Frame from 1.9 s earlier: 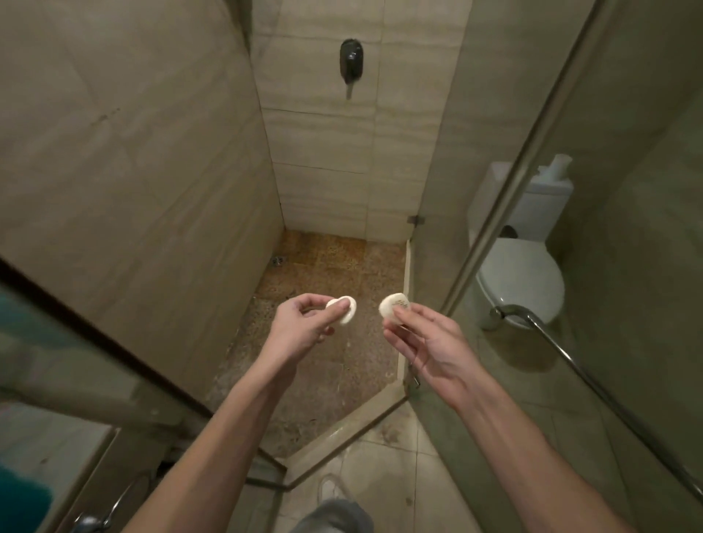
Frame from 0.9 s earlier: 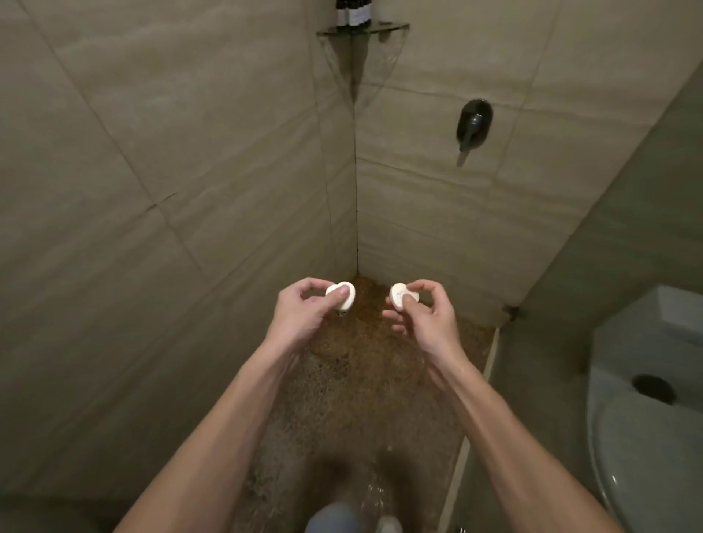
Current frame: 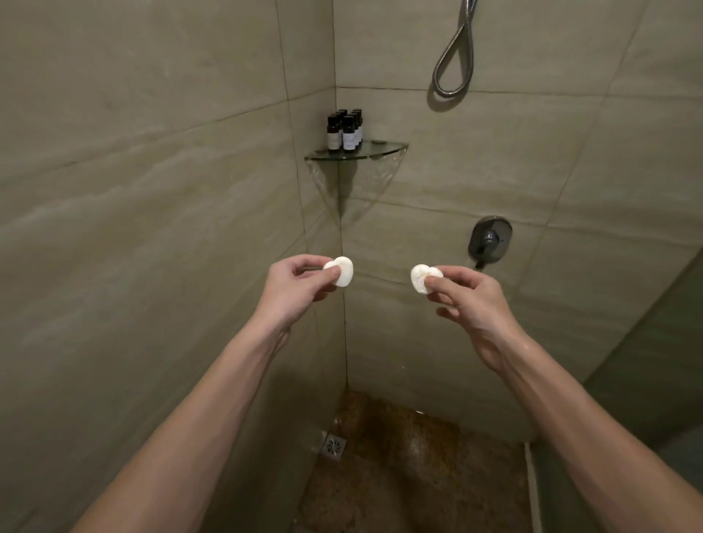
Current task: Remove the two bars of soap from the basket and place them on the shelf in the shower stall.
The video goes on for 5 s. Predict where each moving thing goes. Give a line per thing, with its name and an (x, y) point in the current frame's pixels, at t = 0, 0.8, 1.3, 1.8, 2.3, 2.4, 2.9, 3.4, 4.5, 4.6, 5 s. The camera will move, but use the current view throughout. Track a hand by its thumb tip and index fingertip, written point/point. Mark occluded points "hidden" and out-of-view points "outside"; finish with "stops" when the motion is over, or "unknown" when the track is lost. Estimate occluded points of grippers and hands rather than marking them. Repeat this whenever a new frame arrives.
small round white soap bar: (339, 271) (393, 124) (390, 139) (390, 140) hidden hidden hidden (383, 140) hidden hidden hidden
small round cream soap bar: (425, 278) (416, 142) (405, 138) (403, 141) (394, 139) (394, 139) (395, 139) (399, 142) hidden hidden hidden
left hand: (338, 271)/(334, 266) (391, 123)/(389, 121) (388, 131)/(386, 131) (391, 141)/(383, 138) (374, 133)/(378, 129) (376, 133)/(379, 129) (388, 130)/(378, 125) (435, 192)/(429, 197) (351, 398)/(351, 399) (351, 404)/(351, 405) (400, 457)/(396, 460)
right hand: (426, 280)/(428, 272) (416, 143)/(419, 140) (404, 140)/(408, 137) (398, 143)/(400, 138) (388, 140)/(393, 138) (388, 140)/(392, 138) (397, 139)/(399, 134) (448, 197)/(447, 189) (462, 522)/(470, 526) outside outside

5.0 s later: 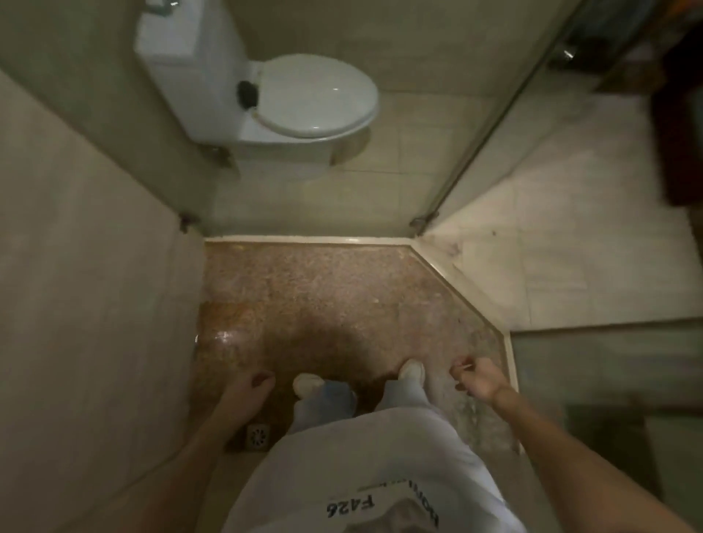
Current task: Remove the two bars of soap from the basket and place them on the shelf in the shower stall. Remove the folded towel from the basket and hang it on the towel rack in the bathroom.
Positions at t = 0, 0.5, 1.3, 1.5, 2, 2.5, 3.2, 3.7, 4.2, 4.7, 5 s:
left hand: (271, 382)/(276, 385) (375, 343)/(380, 346) (445, 203)/(442, 207) (507, 207)/(505, 211) (683, 112)/(679, 117) outside/(694, 120) outside outside outside outside outside
right hand: (456, 374)/(456, 378) (527, 475)/(523, 478) (612, 276)/(607, 279) (617, 293)/(614, 297) (652, 274)/(643, 281) outside outside outside outside outside outside

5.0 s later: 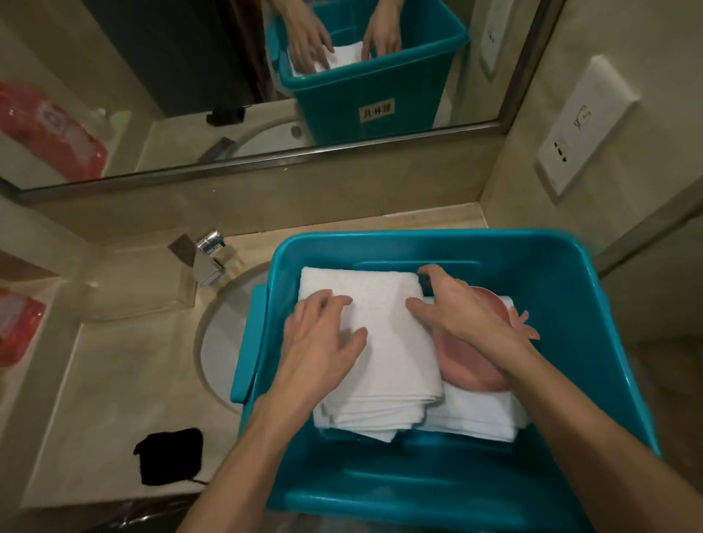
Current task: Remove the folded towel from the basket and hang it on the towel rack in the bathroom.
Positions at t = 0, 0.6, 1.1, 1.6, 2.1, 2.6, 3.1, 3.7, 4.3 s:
plain white folded towel: (373, 339) (374, 340) (374, 338) (399, 316) (403, 324) (403, 329) (402, 328) (407, 321) hidden
left hand: (362, 326)/(350, 296) (349, 325)/(324, 287) (345, 317)/(309, 282) (346, 278)/(336, 281) (368, 290)/(352, 292) (368, 285)/(353, 295) (371, 275)/(344, 283) (363, 269)/(366, 254) unknown
right hand: (409, 300)/(419, 277) (400, 289)/(413, 271) (395, 296)/(406, 284) (434, 275)/(450, 257) (450, 288)/(461, 296) (452, 298)/(449, 324) (446, 293)/(463, 295) (468, 294)/(501, 281) unknown

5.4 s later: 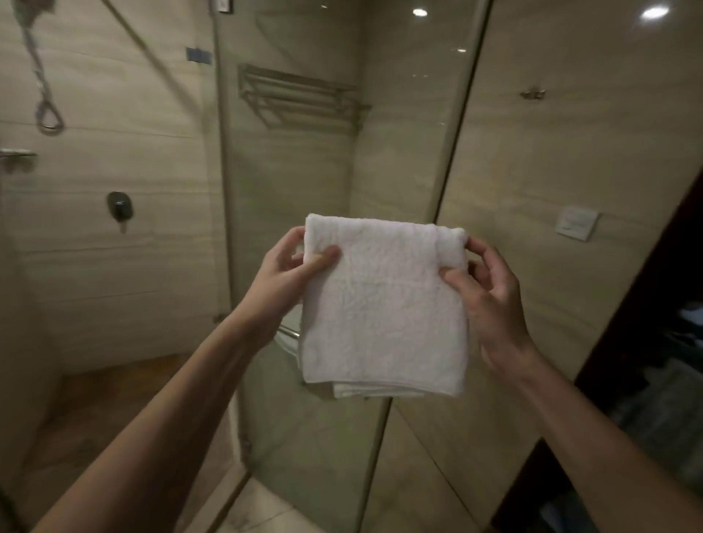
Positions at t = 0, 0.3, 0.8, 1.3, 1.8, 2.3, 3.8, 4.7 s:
plain white folded towel: (384, 304) (482, 285) (528, 241) (495, 217) (432, 189) (368, 161) (271, 66) (259, 63)
left hand: (334, 250)/(331, 240) (440, 244)/(434, 238) (502, 216)/(488, 217) (468, 203)/(459, 203) (408, 176)/(397, 176) (344, 152)/(339, 151) (253, 44)/(249, 38) (242, 54)/(239, 46)
right hand: (442, 268)/(451, 239) (531, 268)/(543, 244) (562, 233)/(572, 220) (510, 207)/(519, 199) (441, 176)/(445, 170) (377, 149)/(379, 146) (282, 54)/(285, 44) (269, 52)/(270, 58)

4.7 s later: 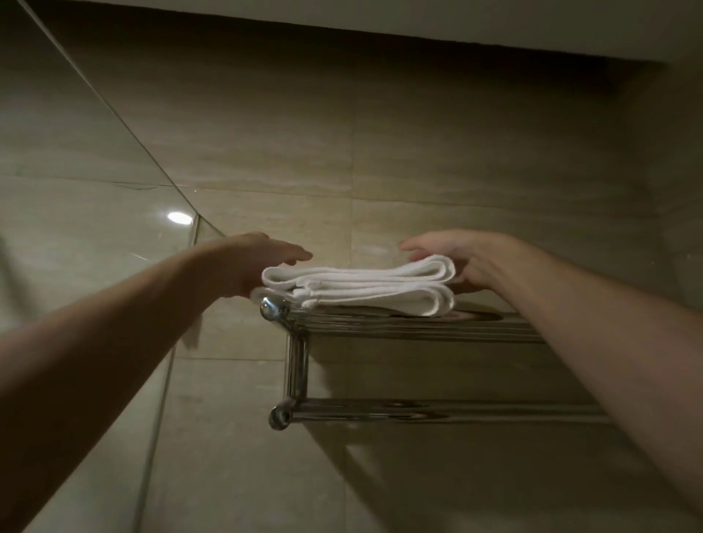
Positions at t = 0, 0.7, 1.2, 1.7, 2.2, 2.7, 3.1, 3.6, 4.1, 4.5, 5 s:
plain white folded towel: (360, 286) (404, 292) (412, 314) hidden hidden hidden hidden hidden hidden hidden hidden
left hand: (304, 272)/(299, 257) (379, 274)/(360, 286) outside/(659, 403) unknown
right hand: (400, 254)/(403, 272) (419, 272)/(422, 304) outside unknown

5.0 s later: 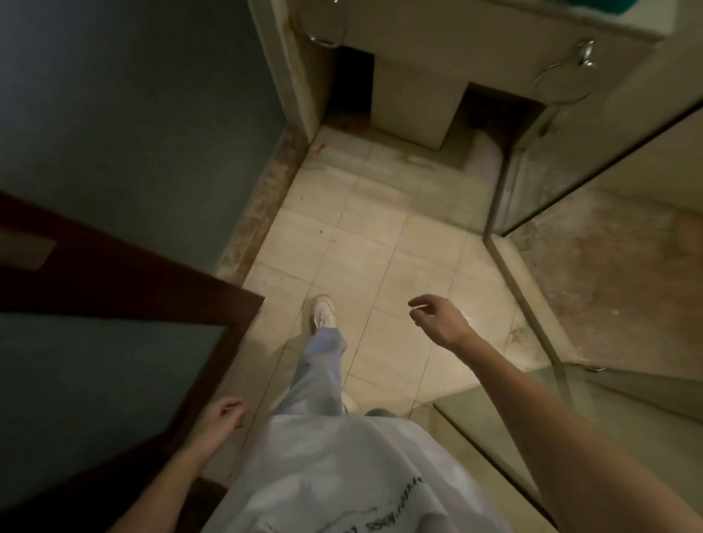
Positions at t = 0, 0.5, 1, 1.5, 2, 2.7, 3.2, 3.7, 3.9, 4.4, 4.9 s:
left hand: (243, 412)/(245, 409) (314, 179)/(317, 182) (390, 100)/(386, 110) outside outside outside outside outside outside outside outside
right hand: (414, 314)/(409, 308) (464, 241)/(463, 241) (538, 151)/(534, 154) outside outside outside outside outside outside outside outside

